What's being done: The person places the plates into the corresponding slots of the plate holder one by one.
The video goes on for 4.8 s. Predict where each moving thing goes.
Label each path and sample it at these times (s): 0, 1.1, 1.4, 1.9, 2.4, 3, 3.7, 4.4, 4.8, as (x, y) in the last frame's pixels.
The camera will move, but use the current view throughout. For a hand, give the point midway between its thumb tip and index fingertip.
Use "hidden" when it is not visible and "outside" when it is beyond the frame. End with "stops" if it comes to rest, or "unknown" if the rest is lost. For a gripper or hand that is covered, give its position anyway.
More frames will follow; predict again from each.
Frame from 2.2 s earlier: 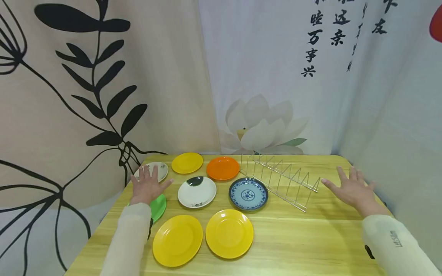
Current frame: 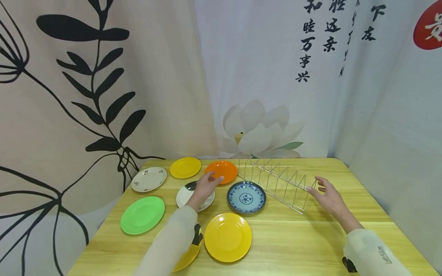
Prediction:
blue patterned plate: (246, 198) (246, 198) (246, 198) (246, 198) (246, 198) (244, 197) (235, 192) (231, 170) (244, 165)
left hand: (214, 174) (224, 189) (224, 192) (224, 194) (226, 197) (224, 194) (216, 188) (212, 170) (227, 159)

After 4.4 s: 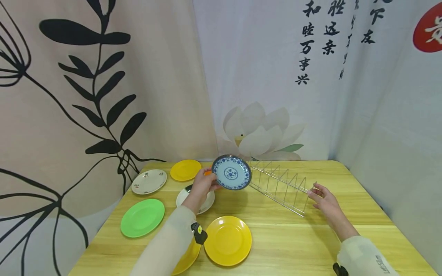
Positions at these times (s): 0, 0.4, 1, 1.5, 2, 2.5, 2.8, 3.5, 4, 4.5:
blue patterned plate: (231, 172) (244, 167) (264, 159) (285, 162) (299, 171) (304, 179) (305, 186) (306, 190) stops
left hand: (212, 172) (227, 161) (250, 153) (272, 156) (288, 164) (295, 171) (298, 178) (294, 181) (279, 173) (254, 164)

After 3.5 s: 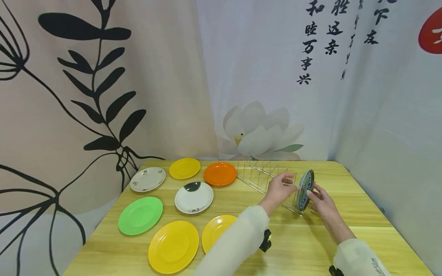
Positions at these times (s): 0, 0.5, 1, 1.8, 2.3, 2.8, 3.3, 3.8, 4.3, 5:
yellow plastic plate: (173, 247) (173, 247) (173, 247) (173, 247) (173, 247) (173, 247) (173, 247) (177, 241) (175, 233) (189, 190)
left hand: (293, 181) (279, 174) (254, 163) (187, 181) (151, 208) (146, 229) (153, 234) (153, 233) (151, 225) (165, 184)

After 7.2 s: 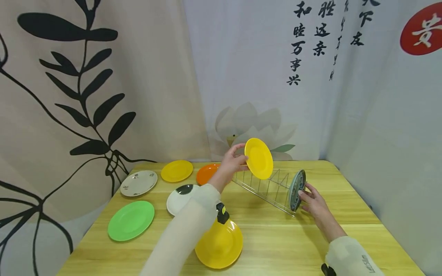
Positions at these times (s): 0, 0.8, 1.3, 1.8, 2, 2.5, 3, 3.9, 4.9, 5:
yellow plastic plate: (259, 159) (279, 165) (285, 176) (286, 185) stops
left hand: (244, 151) (267, 157) (277, 168) (279, 177) (277, 176) (264, 173) (242, 175) (206, 189) (191, 217) (192, 219)

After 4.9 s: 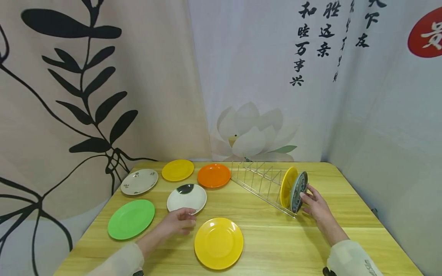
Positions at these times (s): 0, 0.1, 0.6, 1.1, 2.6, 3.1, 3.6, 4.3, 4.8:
yellow plastic plate: (219, 244) (219, 244) (219, 244) (219, 244) (217, 210) (218, 192) (228, 178) (237, 167) (250, 161)
left hand: (192, 217) (192, 219) (195, 225) (198, 227) (196, 205) (198, 187) (210, 172) (221, 161) (234, 155)

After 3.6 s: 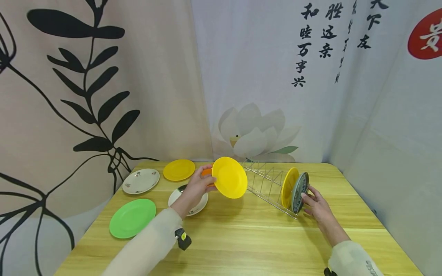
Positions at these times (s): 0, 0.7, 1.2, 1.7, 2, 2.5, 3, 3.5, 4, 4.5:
yellow plastic plate: (229, 178) (239, 166) (251, 161) (264, 160) (269, 162) (275, 167) (278, 175) (280, 183) stops
left hand: (211, 172) (222, 161) (236, 155) (249, 154) (256, 155) (265, 160) (269, 167) (267, 174) (256, 172) (235, 169)

